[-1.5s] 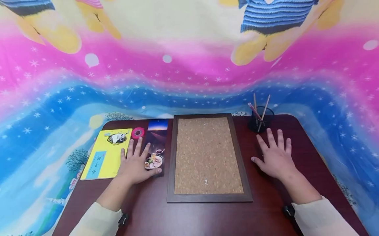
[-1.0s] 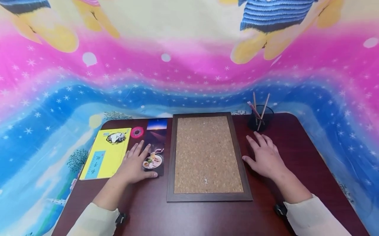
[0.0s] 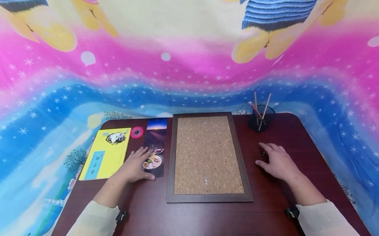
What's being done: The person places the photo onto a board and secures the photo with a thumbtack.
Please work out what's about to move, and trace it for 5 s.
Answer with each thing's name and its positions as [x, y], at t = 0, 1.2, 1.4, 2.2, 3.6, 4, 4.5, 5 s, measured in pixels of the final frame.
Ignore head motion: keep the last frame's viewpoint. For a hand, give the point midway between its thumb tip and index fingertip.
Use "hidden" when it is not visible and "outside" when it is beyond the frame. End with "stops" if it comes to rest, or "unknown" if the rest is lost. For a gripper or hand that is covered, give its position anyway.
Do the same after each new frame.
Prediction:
ramen bowl photo: [153, 162] [153, 158] [154, 157] [158, 153] [171, 143] [176, 141] [183, 139] [187, 136]
clear thumbtack: [263, 153] [261, 155] [261, 155] [258, 155] [240, 144] [238, 141] [235, 138] [232, 138]
right hand: [261, 153] [263, 156] [264, 157] [262, 156] [245, 144] [242, 141] [238, 139] [236, 138]

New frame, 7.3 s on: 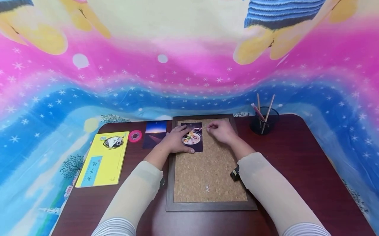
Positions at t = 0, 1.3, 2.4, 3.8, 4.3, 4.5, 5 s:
clear thumbtack: [205, 127] [191, 123] stops
right hand: [209, 128] [194, 122] [191, 123] [192, 122] [192, 123] [192, 123] [196, 121]

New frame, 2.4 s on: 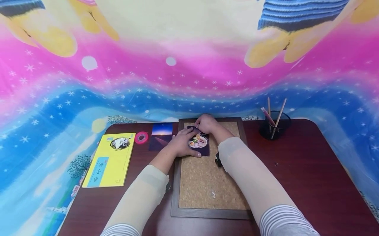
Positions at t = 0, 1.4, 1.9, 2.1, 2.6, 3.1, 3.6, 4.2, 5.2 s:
right hand: [198, 126] [199, 125] [199, 126] [199, 126] [203, 124] [211, 126] [218, 130] [233, 136] [270, 149]

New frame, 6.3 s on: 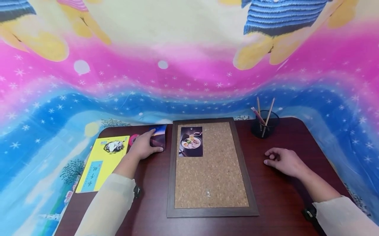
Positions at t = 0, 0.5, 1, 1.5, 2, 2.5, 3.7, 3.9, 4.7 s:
sunset road photo: [157, 138] [157, 138] [158, 139] [164, 140] [172, 143] [179, 147] [199, 161] [203, 162] [212, 171]
clear thumbtack: [266, 158] [266, 159] [264, 159] [259, 159] [254, 159] [247, 158] [240, 159] stops
left hand: [160, 138] [160, 138] [161, 139] [167, 141] [175, 145] [181, 150] [201, 162] [205, 164] [214, 172]
right hand: [267, 159] [268, 161] [267, 160] [261, 159] [258, 158] [251, 158] [244, 159] stops

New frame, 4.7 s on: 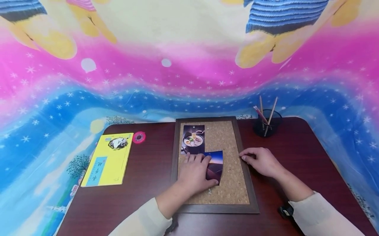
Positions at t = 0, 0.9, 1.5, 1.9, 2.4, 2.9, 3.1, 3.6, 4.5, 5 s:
sunset road photo: [213, 168] [217, 174] stops
clear thumbtack: [240, 157] [234, 154] [224, 154] [217, 156] stops
left hand: [216, 169] [223, 175] [221, 177] stops
right hand: [244, 157] [237, 154] [226, 155] [221, 155] stops

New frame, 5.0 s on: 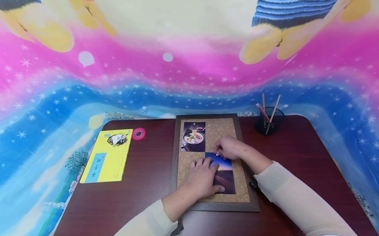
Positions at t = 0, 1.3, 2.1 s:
left hand: [224, 177] [223, 177] [215, 175]

